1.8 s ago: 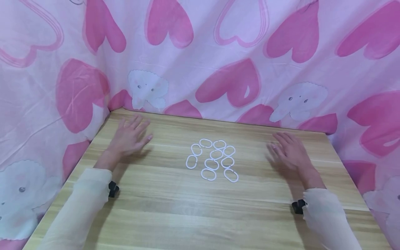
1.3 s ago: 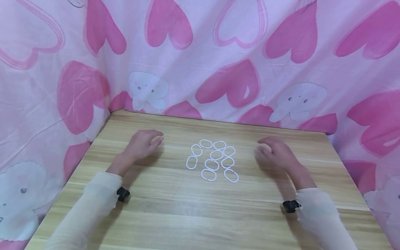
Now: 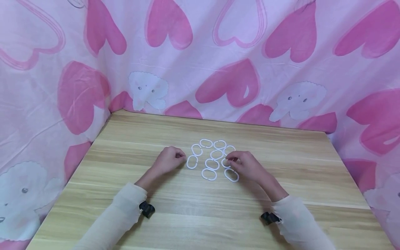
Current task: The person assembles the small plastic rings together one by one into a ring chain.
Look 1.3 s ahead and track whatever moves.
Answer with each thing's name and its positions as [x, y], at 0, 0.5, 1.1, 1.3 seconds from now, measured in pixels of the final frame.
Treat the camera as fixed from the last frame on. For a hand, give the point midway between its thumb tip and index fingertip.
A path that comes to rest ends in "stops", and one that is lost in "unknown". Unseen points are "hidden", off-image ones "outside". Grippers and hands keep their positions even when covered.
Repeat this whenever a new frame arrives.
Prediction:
right hand: [228, 163] [218, 169] [212, 173] [211, 173]

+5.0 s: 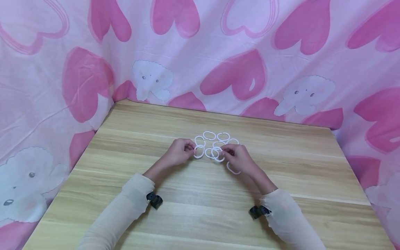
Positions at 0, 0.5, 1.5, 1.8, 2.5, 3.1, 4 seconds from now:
white plastic oval ring: [199, 151] [201, 151] [204, 154] [204, 155] [204, 157] [202, 156] [203, 167]
white plastic oval ring: [218, 155] [217, 152] [215, 153] [214, 153] [214, 155] [214, 158] [214, 164]
left hand: [196, 152] [198, 153] [201, 157] [200, 158] [201, 160] [199, 159] [196, 167]
right hand: [222, 152] [222, 151] [221, 151] [220, 152] [218, 153] [216, 155] [215, 162]

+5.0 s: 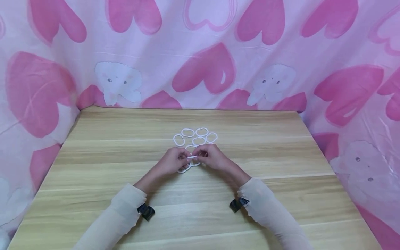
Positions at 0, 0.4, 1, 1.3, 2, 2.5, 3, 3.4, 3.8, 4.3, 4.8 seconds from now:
white plastic oval ring: [184, 167] [182, 167] [179, 167] [177, 166] [175, 167] stops
white plastic oval ring: [194, 160] [193, 162] [190, 161] [188, 161] [186, 161] stops
left hand: [190, 162] [188, 163] [186, 163] [183, 162] [182, 162] stops
right hand: [194, 159] [193, 159] [199, 155] [205, 149] [216, 142] [216, 140] [210, 147] [211, 146] [210, 144] [208, 141] [206, 145]

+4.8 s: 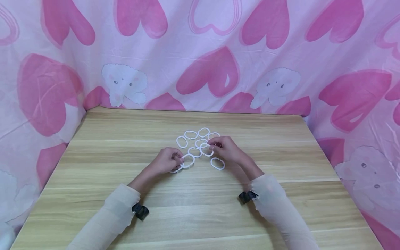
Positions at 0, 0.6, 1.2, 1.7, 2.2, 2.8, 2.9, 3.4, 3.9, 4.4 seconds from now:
white plastic oval ring: [187, 161] [185, 158] [185, 157] [185, 158] [183, 159] [180, 165] stops
white plastic oval ring: [207, 149] [197, 153] [192, 158] stops
right hand: [209, 147] [202, 153] [196, 159] [193, 161] [195, 157] [192, 157] [192, 157] [192, 157] [192, 157] [199, 144]

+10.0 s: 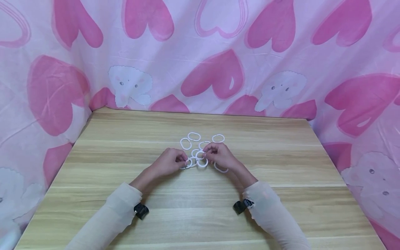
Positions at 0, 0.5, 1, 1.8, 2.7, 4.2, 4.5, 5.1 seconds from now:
left hand: [187, 165] [188, 166] [190, 166] [200, 160] [198, 162] stops
right hand: [204, 155] [203, 155] [203, 156] [203, 157] [213, 147] [224, 136] [223, 136] [219, 140]

